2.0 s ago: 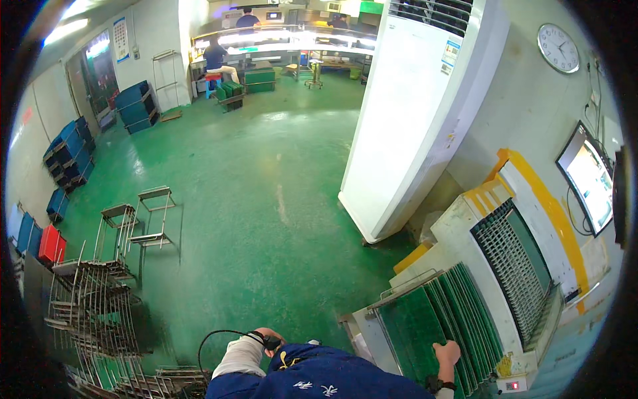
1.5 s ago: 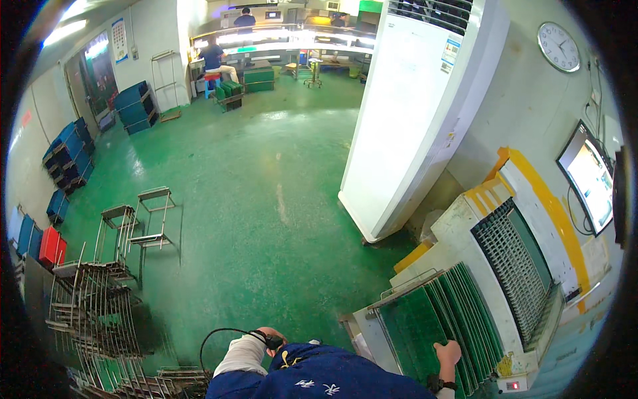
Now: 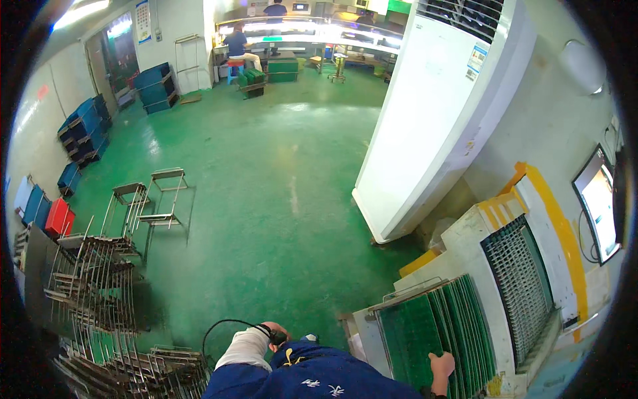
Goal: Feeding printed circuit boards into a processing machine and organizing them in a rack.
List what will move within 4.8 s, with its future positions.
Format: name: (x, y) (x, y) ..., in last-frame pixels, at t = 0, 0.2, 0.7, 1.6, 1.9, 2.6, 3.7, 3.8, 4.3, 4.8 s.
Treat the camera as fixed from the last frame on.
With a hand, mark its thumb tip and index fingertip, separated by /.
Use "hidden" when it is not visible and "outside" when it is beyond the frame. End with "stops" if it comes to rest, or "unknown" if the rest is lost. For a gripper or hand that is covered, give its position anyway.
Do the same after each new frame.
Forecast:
green circuit board: (411, 342) (411, 343) (415, 343) (522, 303) (517, 292) (532, 290) (534, 284) (534, 283) (535, 277) (535, 277)
left hand: (287, 339)/(288, 341) (290, 340)/(290, 345) (295, 343)/(292, 350) (297, 349)/(296, 352) (292, 357)/(289, 357) (293, 355)/(290, 356) (291, 363)/(290, 362) (290, 365)/(289, 364) (292, 365)/(292, 363) (276, 361)/(277, 360)
right hand: (430, 357)/(440, 357) (430, 357)/(439, 357) (433, 360)/(441, 356) (520, 353)/(514, 348) (509, 335)/(510, 332) (515, 309)/(509, 307) (508, 298)/(515, 292) (506, 298)/(514, 293) (466, 337)/(468, 331) (438, 353)/(443, 347)

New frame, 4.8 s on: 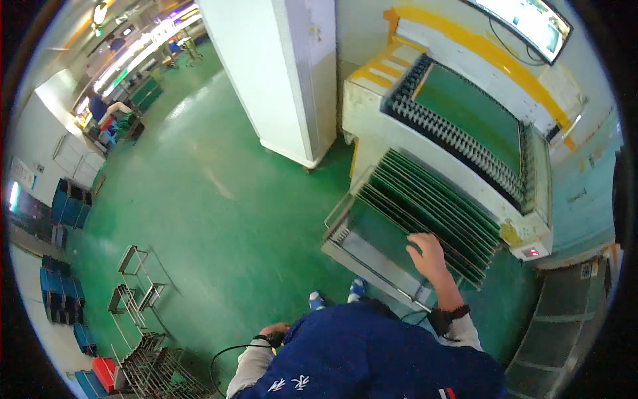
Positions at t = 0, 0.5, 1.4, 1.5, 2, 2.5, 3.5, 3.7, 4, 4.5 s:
green circuit board: (394, 237) (393, 240) (396, 233) (396, 233) (403, 229) (406, 227) (386, 206) (384, 205) (382, 207) (381, 212)
right hand: (410, 249)/(411, 240) (403, 252)/(408, 242) (415, 245)/(424, 237) (415, 244)/(425, 236) (423, 236)/(432, 228) (426, 236)/(435, 228) (424, 233)/(438, 231) (424, 231)/(437, 227) (419, 234)/(432, 229) (411, 241)/(420, 231)

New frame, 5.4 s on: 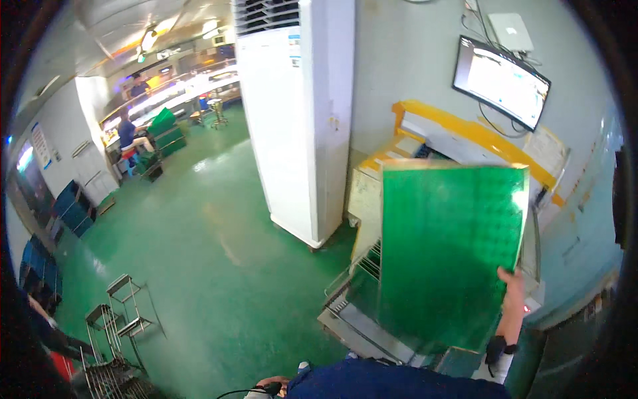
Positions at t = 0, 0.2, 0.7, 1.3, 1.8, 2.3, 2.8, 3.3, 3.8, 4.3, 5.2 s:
green circuit board: (449, 254) (465, 218) (458, 230) (453, 221) (457, 217) (458, 216) (458, 213) (459, 204) stops
green circuit board: (367, 297) (367, 297) (367, 297) (367, 297) (367, 297) (367, 297) (367, 297) (367, 297) (388, 301) (376, 309) (380, 307)
left hand: (285, 385)/(288, 379) (285, 386)/(289, 380) (287, 380)/(290, 376) (295, 371)/(297, 369) (299, 372)/(301, 371) (301, 375)/(303, 375) (297, 389)/(300, 388) (295, 386)/(299, 385) (286, 387)/(290, 386) stops
right hand: (500, 269)/(499, 265) (507, 262)/(503, 252) (466, 264)/(467, 262) (450, 255)/(441, 259) (455, 247)/(448, 250) (455, 244)/(448, 248) (456, 243)/(446, 250) (412, 296)/(414, 293) (411, 310)/(414, 299) (409, 310)/(415, 304) (407, 311)/(413, 305)

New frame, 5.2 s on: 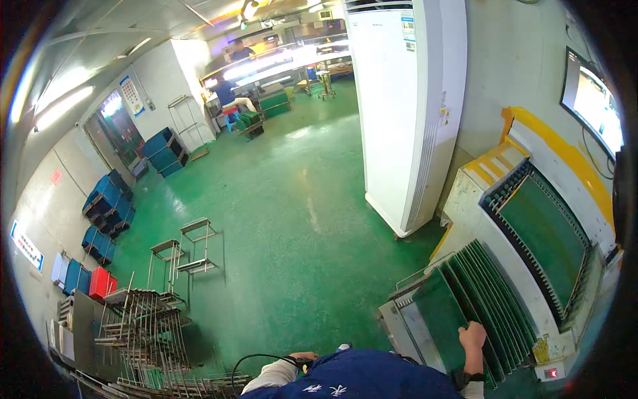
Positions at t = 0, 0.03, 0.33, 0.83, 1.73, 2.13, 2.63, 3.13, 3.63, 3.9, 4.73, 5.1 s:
left hand: (320, 364)/(321, 364) (320, 365)/(321, 365) (322, 366)/(322, 365) (321, 373)/(323, 372) (336, 373)/(339, 371) (339, 371)/(334, 356) (345, 367)/(336, 351) (352, 373)/(340, 355) (351, 373)/(344, 355) (349, 371)/(344, 355) (342, 369)/(343, 357) (342, 367)/(343, 355)
right hand: (462, 331)/(470, 327) (462, 331)/(470, 327) (462, 330)/(471, 325) (462, 330)/(470, 328) (465, 331)/(474, 327) (465, 324)/(474, 321) (464, 319)/(473, 317) (464, 319)/(473, 317) (466, 321)/(477, 315) (463, 320)/(474, 318) (460, 321)/(468, 321) (458, 321)/(467, 321)

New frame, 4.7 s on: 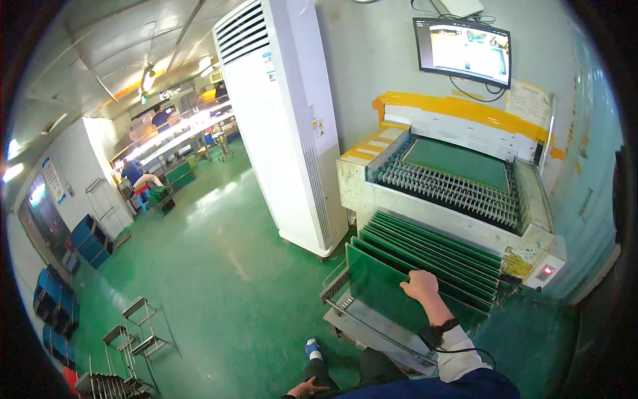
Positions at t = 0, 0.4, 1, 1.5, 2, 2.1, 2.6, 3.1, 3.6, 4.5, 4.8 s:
right hand: (403, 285)/(413, 282) (401, 286)/(412, 283) (402, 286)/(411, 283) (401, 286)/(411, 283) (402, 285)/(412, 283) (402, 285)/(412, 283) (402, 286)/(412, 283) (402, 286)/(412, 283) (405, 286)/(410, 279) (412, 283)/(413, 270) (415, 277)/(416, 265)

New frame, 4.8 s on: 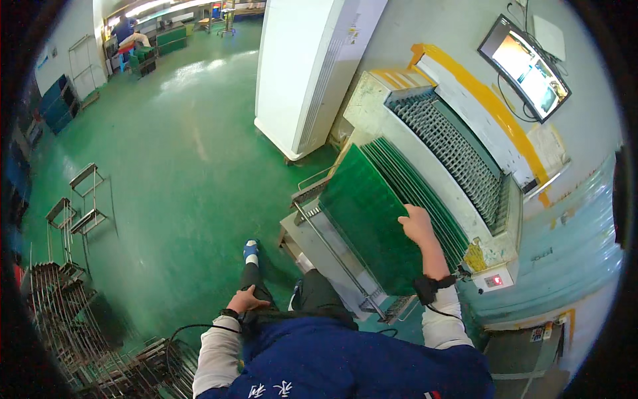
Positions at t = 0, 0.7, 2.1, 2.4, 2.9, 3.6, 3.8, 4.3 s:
green circuit board: (375, 219) (421, 185) (455, 157) stops
left hand: (269, 305)/(251, 286) (267, 305)/(251, 288) (264, 307)/(248, 289) (270, 283)/(267, 280) (446, 357)/(485, 340) outside outside outside
right hand: (399, 218)/(404, 207) (481, 198)/(478, 187) (457, 181)/(448, 180) (455, 180)/(447, 178) (401, 222)/(401, 216) (394, 215)/(398, 213) (397, 213)/(402, 209) (398, 211)/(404, 207)

